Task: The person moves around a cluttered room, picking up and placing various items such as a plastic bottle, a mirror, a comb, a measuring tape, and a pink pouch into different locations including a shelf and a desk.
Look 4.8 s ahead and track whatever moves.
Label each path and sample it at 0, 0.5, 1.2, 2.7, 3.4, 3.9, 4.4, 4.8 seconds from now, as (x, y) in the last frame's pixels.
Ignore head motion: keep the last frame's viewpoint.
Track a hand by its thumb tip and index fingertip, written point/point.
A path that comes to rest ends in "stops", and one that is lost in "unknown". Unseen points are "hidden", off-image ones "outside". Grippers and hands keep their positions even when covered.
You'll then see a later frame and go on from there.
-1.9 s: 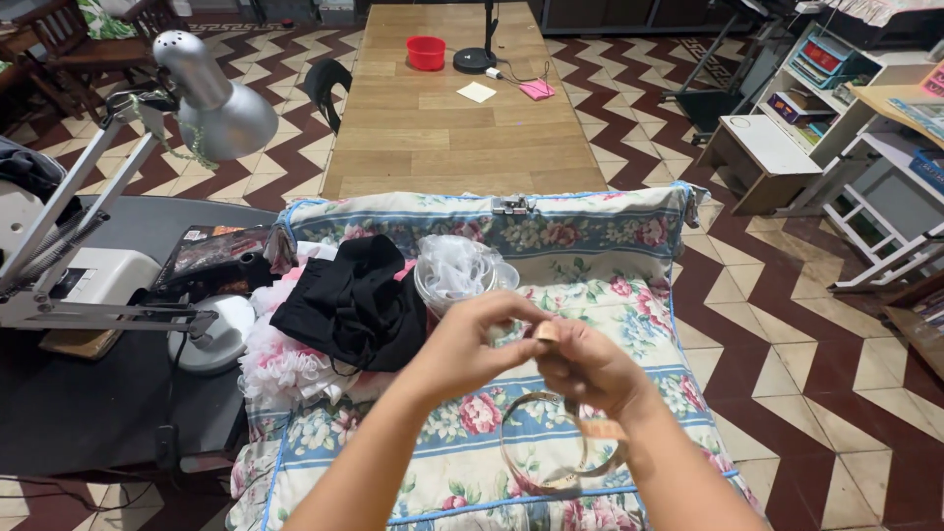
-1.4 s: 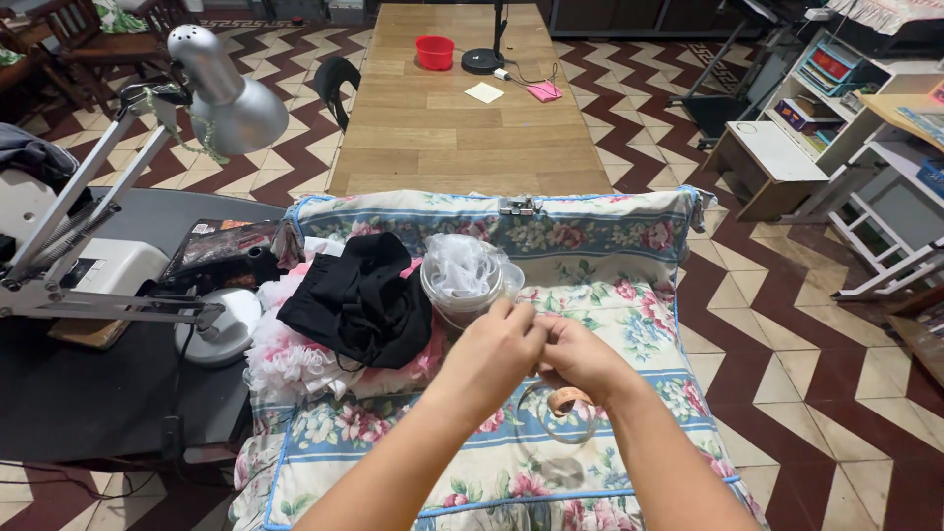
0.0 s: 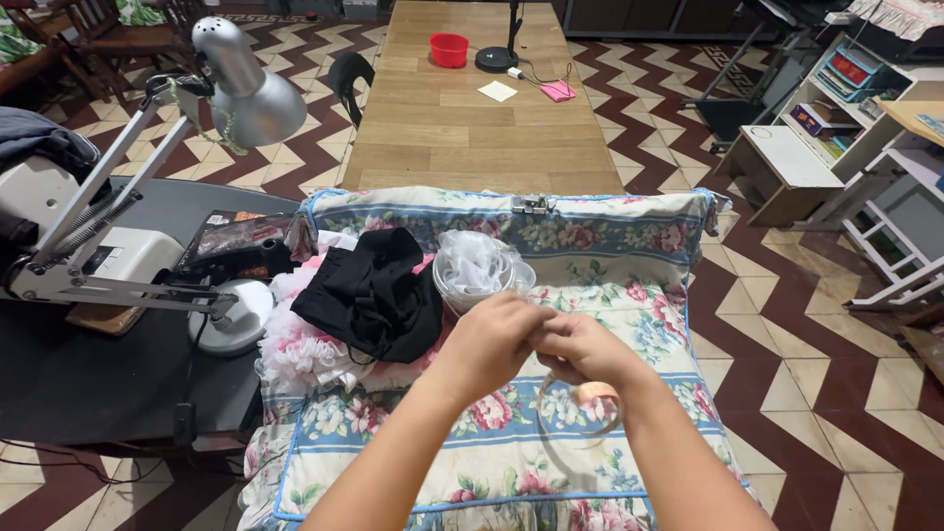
orange measuring tape: (587, 392) (594, 398) (586, 403) (515, 396) (456, 395) (413, 383) (398, 388) (401, 345)
left hand: (537, 336)/(552, 315) (543, 335)/(555, 326) (522, 329)/(531, 329) (484, 360)/(487, 336) (407, 368)/(407, 348) (411, 388)/(402, 355) (365, 351)/(372, 343) (398, 361)/(397, 330)
right hand: (532, 337)/(540, 346) (540, 327)/(538, 337) (535, 324)/(530, 338) (485, 345)/(473, 350) (422, 355)/(422, 367) (414, 387)/(405, 387) (382, 368)/(378, 361) (412, 347)/(416, 365)

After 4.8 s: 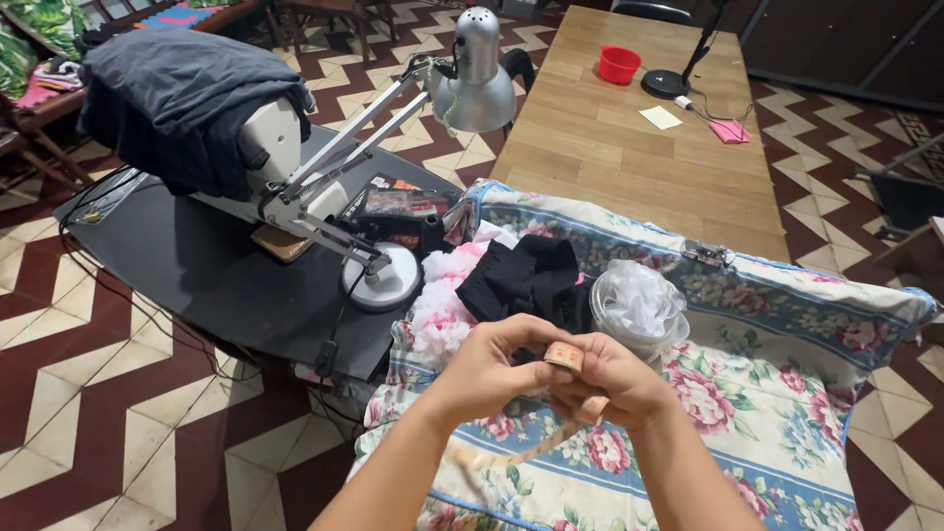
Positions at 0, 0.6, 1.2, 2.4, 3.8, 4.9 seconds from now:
orange measuring tape: (563, 358) (556, 408) (573, 374) (679, 374) (706, 423) (694, 386)
left hand: (566, 376)/(572, 345) (558, 344)/(547, 352) (562, 386)/(593, 358) (680, 466)/(678, 429) (720, 445)/(719, 388) (696, 410)/(693, 391)
right hand: (570, 363)/(564, 381) (534, 375)/(535, 368) (580, 372)/(574, 366) (671, 414)/(683, 395) (710, 434)/(708, 405) (720, 397)/(704, 394)

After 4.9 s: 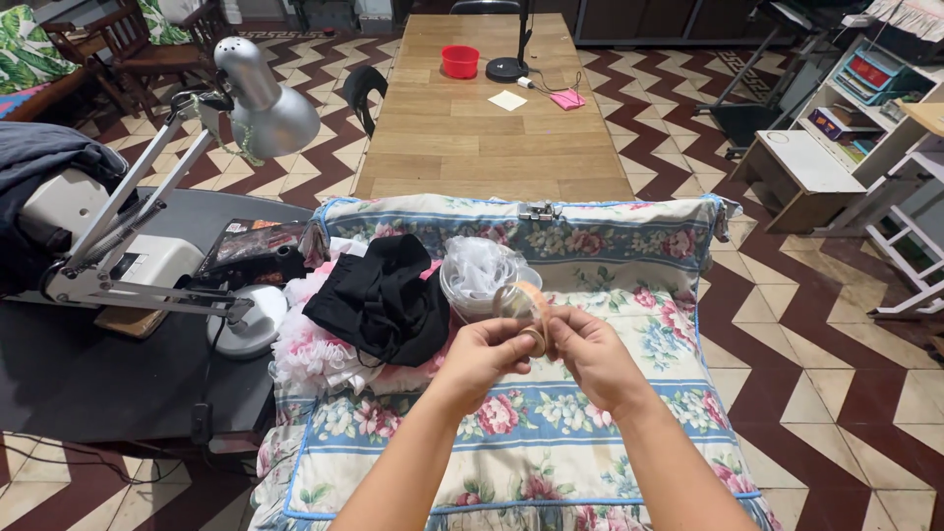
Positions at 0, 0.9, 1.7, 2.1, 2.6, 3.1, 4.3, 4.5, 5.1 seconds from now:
orange measuring tape: (531, 317) (526, 350) (512, 350) (520, 349) (512, 334) (514, 332) (523, 342) (524, 341) (520, 319)
left hand: (535, 337)/(535, 322) (537, 373)/(536, 331) (515, 353)/(518, 341) (538, 366)/(535, 356) (538, 348)/(529, 336) (531, 352)/(525, 340) (534, 358)/(523, 350) (524, 353)/(521, 309) (528, 330)/(520, 316)
right hand: (552, 319)/(541, 321) (527, 362)/(531, 337) (551, 338)/(537, 342) (547, 347)/(549, 332) (534, 350)/(540, 332) (545, 346)/(549, 331) (535, 356)/(539, 336) (528, 355)/(531, 335) (526, 329)/(534, 310)

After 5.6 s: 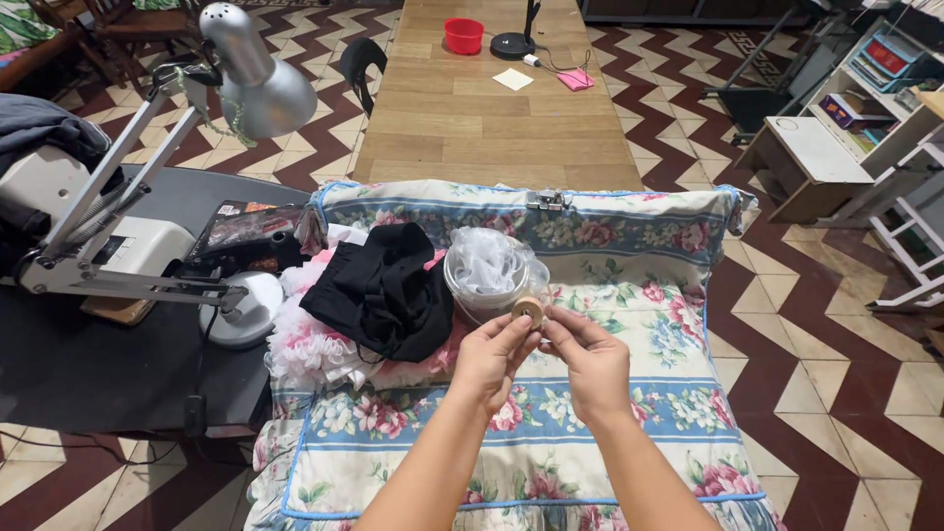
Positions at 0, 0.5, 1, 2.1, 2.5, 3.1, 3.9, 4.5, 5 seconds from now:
orange measuring tape: (528, 311) (535, 332) (554, 296) (517, 290) (504, 288) stops
crumpled white plastic bag: (488, 258) (488, 258) (508, 263) (497, 247) (501, 260) (485, 255) stops
pink and white ruffled garment: (313, 341) (313, 341) (313, 341) (313, 341) (313, 341) (313, 341) (313, 341) (302, 317) (328, 321)
left hand: (528, 317)/(526, 313) (547, 341)/(537, 336) (509, 298)/(504, 263) (480, 276)/(484, 264) (511, 293)/(496, 279) (435, 445)/(415, 399) (360, 409)/(328, 385) (346, 386)/(342, 390) (341, 201)/(335, 200)
right hand: (549, 323)/(553, 308) (541, 331)/(545, 314) (557, 291)/(559, 282) (507, 300)/(504, 304) (539, 307)/(530, 276) (445, 490)/(437, 430) (417, 469)/(418, 405) (377, 382)/(360, 351) (375, 394)/(362, 368)

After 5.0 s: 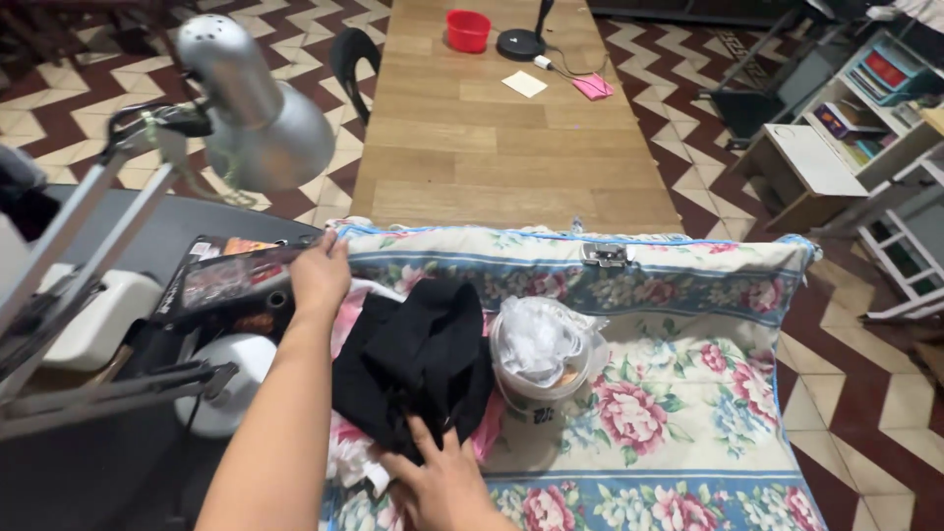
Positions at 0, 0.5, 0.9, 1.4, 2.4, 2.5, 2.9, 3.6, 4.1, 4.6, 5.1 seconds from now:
black garment: (415, 361) (424, 353) (434, 394) (434, 394) (434, 394) (434, 394) (434, 394) (434, 394) (434, 394) hidden hidden
pink and white ruffled garment: (354, 435) (376, 445) (461, 479) (461, 479) (461, 479) (461, 479) (461, 479) (461, 479) (461, 479) hidden hidden
left hand: (343, 239)/(334, 235) (344, 231)/(332, 220) (353, 227)/(333, 226) (614, 374)/(595, 316) (717, 460)/(690, 423) (617, 389)/(571, 363) (720, 491)/(667, 474) outside (836, 324)/(805, 304) (661, 179)/(639, 155) (590, 156)/(572, 143)
right hand: (398, 489)/(382, 457) (427, 460)/(412, 431) (666, 304)/(696, 277) (691, 360)/(724, 326) (806, 474)/(801, 436) (811, 468)/(795, 429) (753, 458)/(719, 414) (669, 471)/(625, 421) (808, 270)/(796, 254) (727, 138)/(712, 127) (630, 127)/(620, 126)

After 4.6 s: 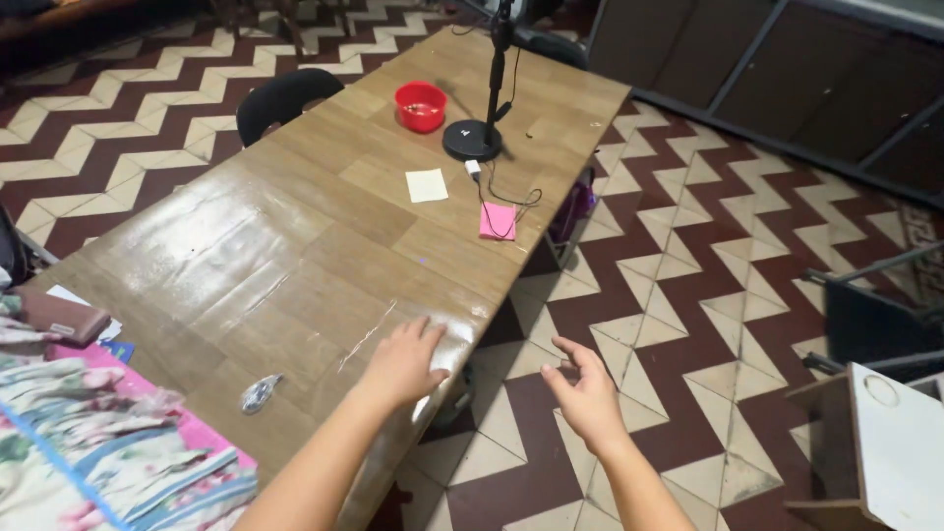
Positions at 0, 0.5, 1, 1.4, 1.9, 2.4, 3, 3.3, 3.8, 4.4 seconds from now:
pink plastic phone stand: (497, 221) (497, 221) (495, 235) (561, 227) (754, 313) outside hidden hidden hidden hidden
white charger with black cable: (479, 187) (479, 187) (479, 187) (474, 178) (521, 140) hidden hidden hidden hidden hidden
left hand: (445, 378)/(440, 330) (471, 295)/(464, 270) (489, 260)/(485, 241) (476, 228)/(472, 229) (732, 364)/(731, 316) outside unknown
right hand: (545, 374)/(551, 344) (523, 286)/(522, 277) (508, 263)/(511, 250) (581, 268)/(572, 267) (696, 363)/(693, 357) outside unknown

